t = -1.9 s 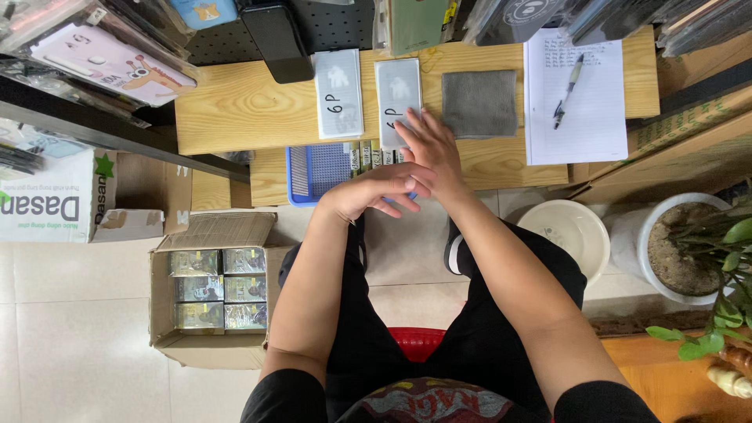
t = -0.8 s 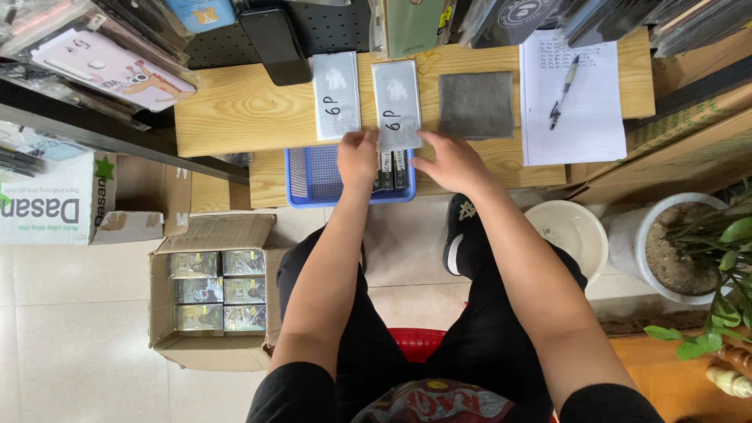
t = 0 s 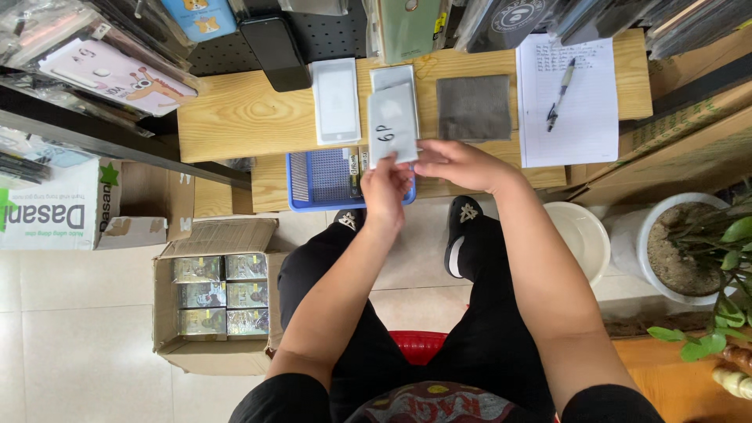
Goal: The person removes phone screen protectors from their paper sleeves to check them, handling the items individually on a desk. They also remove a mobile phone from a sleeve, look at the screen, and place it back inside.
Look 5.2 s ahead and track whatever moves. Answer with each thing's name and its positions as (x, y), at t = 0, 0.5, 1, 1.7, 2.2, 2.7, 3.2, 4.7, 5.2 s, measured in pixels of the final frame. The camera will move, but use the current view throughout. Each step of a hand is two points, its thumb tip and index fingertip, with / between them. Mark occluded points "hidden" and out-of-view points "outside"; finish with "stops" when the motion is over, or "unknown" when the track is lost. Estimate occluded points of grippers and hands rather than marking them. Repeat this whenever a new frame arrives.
white paper sleeve marked 6P: (392, 125) (422, 128) (393, 167) (392, 162) (368, 157) (426, 205) (438, 216) (432, 250) (415, 243)
black screen protector with gorilla logo: hidden hidden hidden (386, 107) (351, 96) (438, 147) (460, 153) (443, 183) (423, 184)
left hand: (395, 159)/(401, 165) (389, 136)/(405, 135) (341, 135)/(421, 126) (365, 130)/(430, 146) (313, 124)/(402, 127) (402, 157)/(466, 182) (412, 166)/(480, 195) (412, 155)/(479, 192) (391, 147)/(453, 170)
right hand: (413, 169)/(415, 150) (416, 170)/(408, 174) (391, 208)/(395, 215) (392, 201)/(393, 199) (401, 208)/(403, 215) (470, 150)/(424, 130) (514, 165)/(442, 128) (502, 124)/(454, 109) (467, 151)/(449, 109)

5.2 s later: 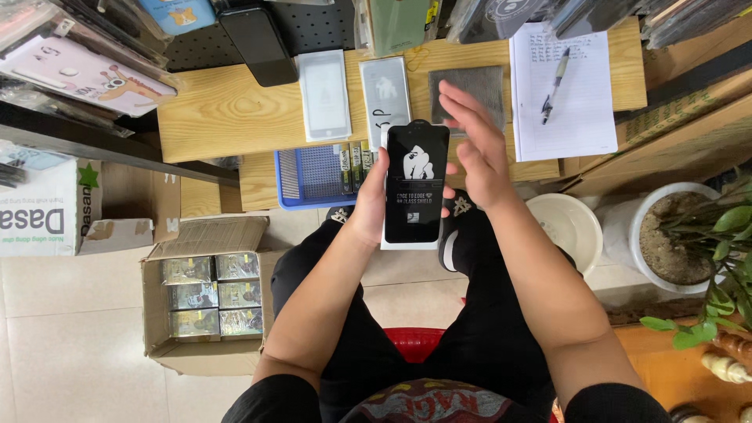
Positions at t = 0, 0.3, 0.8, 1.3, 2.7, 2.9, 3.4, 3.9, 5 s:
white paper sleeve marked 6P: (409, 244) (402, 242) (366, 225) (357, 220) (374, 229) (393, 237) (390, 233) (369, 228) (396, 241)
black screen protector with gorilla logo: (416, 182) (410, 179) (370, 157) (357, 149) (380, 161) (400, 174) (392, 168) (382, 162) (408, 183)
left hand: (382, 144)/(447, 167) (378, 152)/(436, 154) (332, 128)/(391, 123) (310, 120)/(383, 116) (338, 124)/(405, 125) (374, 142)/(416, 141) (364, 134)/(410, 143) (345, 121)/(402, 128) (393, 150)/(416, 138)
right hand: (461, 149)/(441, 104) (439, 169)/(428, 120) (390, 233)/(363, 188) (374, 258)/(345, 216) (387, 230)/(359, 190) (410, 196)/(385, 150) (411, 211)/(386, 160) (383, 236)/(355, 197) (412, 194)/(397, 138)

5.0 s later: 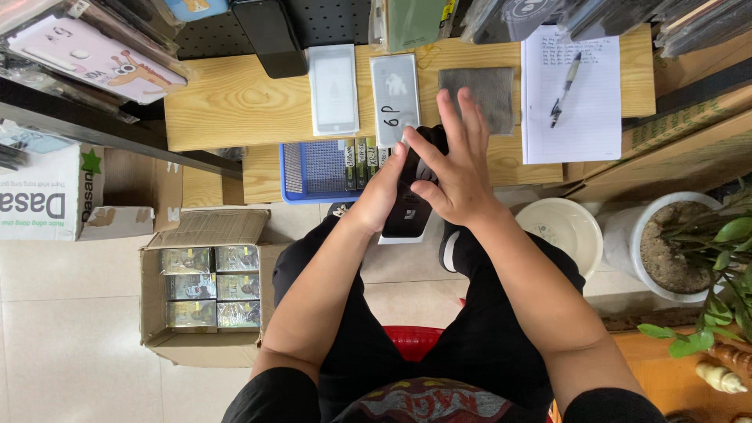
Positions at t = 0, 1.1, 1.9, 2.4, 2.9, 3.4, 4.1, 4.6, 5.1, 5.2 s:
white paper sleeve marked 6P: (401, 240) (409, 234) (378, 202) (369, 188) (394, 192) (372, 187) (376, 188) (369, 191) (399, 186) (403, 184)
black screen protector with gorilla logo: (415, 182) (406, 169) (351, 137) (340, 132) (363, 139) (348, 136) (349, 136) (364, 139) (412, 170) (415, 169)
left hand: (402, 148)/(424, 137) (373, 135)/(423, 144) (311, 112)/(371, 102) (291, 113)/(339, 89) (314, 115)/(342, 88) (298, 115)/(328, 87) (298, 114)/(325, 85) (318, 111)/(356, 97) (396, 134)/(407, 101) (404, 141)/(412, 102)
right hand: (419, 193)/(406, 136) (444, 170)/(437, 113) (410, 218)/(386, 171) (404, 234)/(381, 185) (387, 250)/(366, 204) (408, 219)/(391, 174) (400, 227)/(384, 183) (392, 244)/(372, 201) (423, 198)/(400, 160) (431, 191)/(407, 153)

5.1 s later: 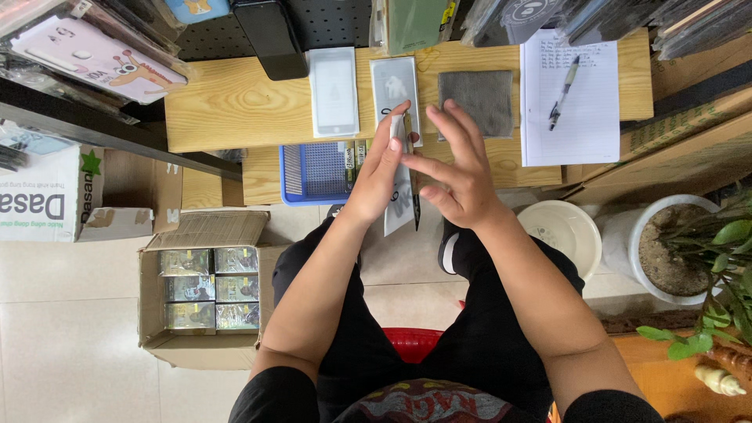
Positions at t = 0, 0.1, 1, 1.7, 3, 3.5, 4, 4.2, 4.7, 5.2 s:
white paper sleeve marked 6P: (399, 188) (404, 186) (404, 163) (396, 165) stops
black screen protector with gorilla logo: (412, 172) (415, 171) (441, 170) (454, 169) (447, 164) stops
left hand: (396, 136)/(407, 103) (405, 143)/(412, 105) (425, 160)/(400, 100) (414, 157)/(395, 108) (405, 144)/(391, 109) (406, 146)/(394, 110) (409, 148)/(396, 108) (408, 149)/(397, 110) (405, 147)/(396, 113) (405, 144)/(396, 118)
right hand: (424, 199)/(400, 162) (432, 192)/(407, 155) (463, 140)/(442, 109) (496, 136)/(443, 112) (488, 123)/(441, 103) (493, 122)/(441, 98) (495, 131)/(441, 107) (496, 132)/(439, 108) (488, 135)/(438, 109) (479, 148)/(446, 112)

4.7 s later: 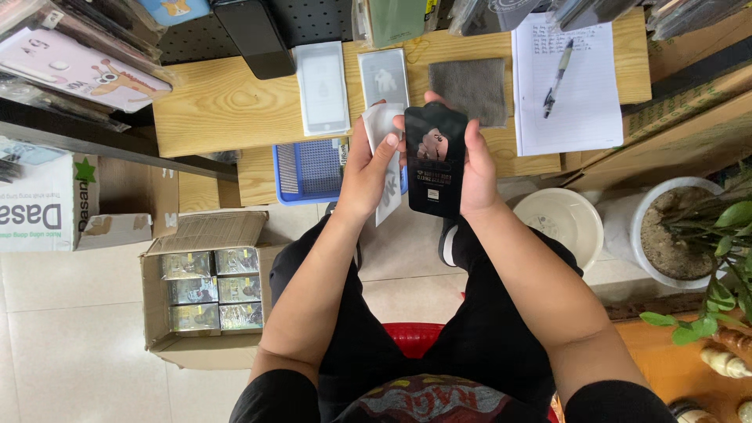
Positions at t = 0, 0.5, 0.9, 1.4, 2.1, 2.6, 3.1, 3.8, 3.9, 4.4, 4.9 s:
white paper sleeve marked 6P: (387, 163) (385, 164) (387, 164) (389, 162) (385, 160) (378, 156) (382, 158) (396, 143) (401, 141) (398, 152) (405, 160)
black screen protector with gorilla logo: (435, 160) (434, 162) (440, 160) (440, 164) (439, 161) (440, 162) (440, 170) (476, 142) (483, 140) (464, 148) (475, 142)
left hand: (394, 142)/(384, 108) (394, 139)/(384, 113) (399, 142)/(394, 113) (403, 147)/(392, 109) (401, 140)/(389, 111) (394, 141)/(375, 111) (375, 137)/(390, 140) (394, 143)/(382, 169) (400, 146)/(389, 166) (408, 153)/(410, 147) (398, 155)/(399, 135)
right hand: (476, 127)/(426, 102) (467, 140)/(434, 104) (484, 121)/(434, 98) (476, 116)/(429, 100) (471, 113)/(427, 100) (479, 113)/(428, 98) (482, 127)/(424, 112) (528, 113)/(479, 81) (535, 112)/(492, 77) (496, 124)/(464, 84) (522, 105)/(487, 70)

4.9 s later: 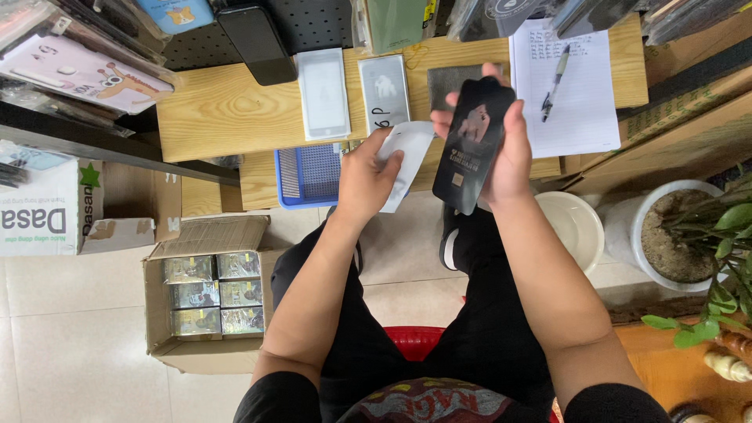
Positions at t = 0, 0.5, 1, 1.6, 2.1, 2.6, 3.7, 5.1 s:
white paper sleeve marked 6P: (405, 163) (398, 187) (402, 159) (404, 164) (408, 168) (396, 186) (385, 147) (408, 127)
black screen protector with gorilla logo: (474, 145) (493, 117) (474, 121) (470, 122) (440, 121) (412, 143) hidden hidden
left hand: (398, 159)/(399, 139) (404, 152)/(380, 174) (409, 160)/(410, 159) (413, 164)/(417, 161) (412, 158)/(385, 177) (403, 149)/(406, 152) (365, 137)/(350, 128) (383, 138)/(366, 125)
right hand: (519, 109)/(485, 75) (565, 89)/(530, 80) (544, 90)/(521, 92) (514, 96)/(516, 97) (452, 127)/(466, 88) (407, 169)/(405, 136) (408, 185)/(406, 176) (429, 132)/(442, 130)

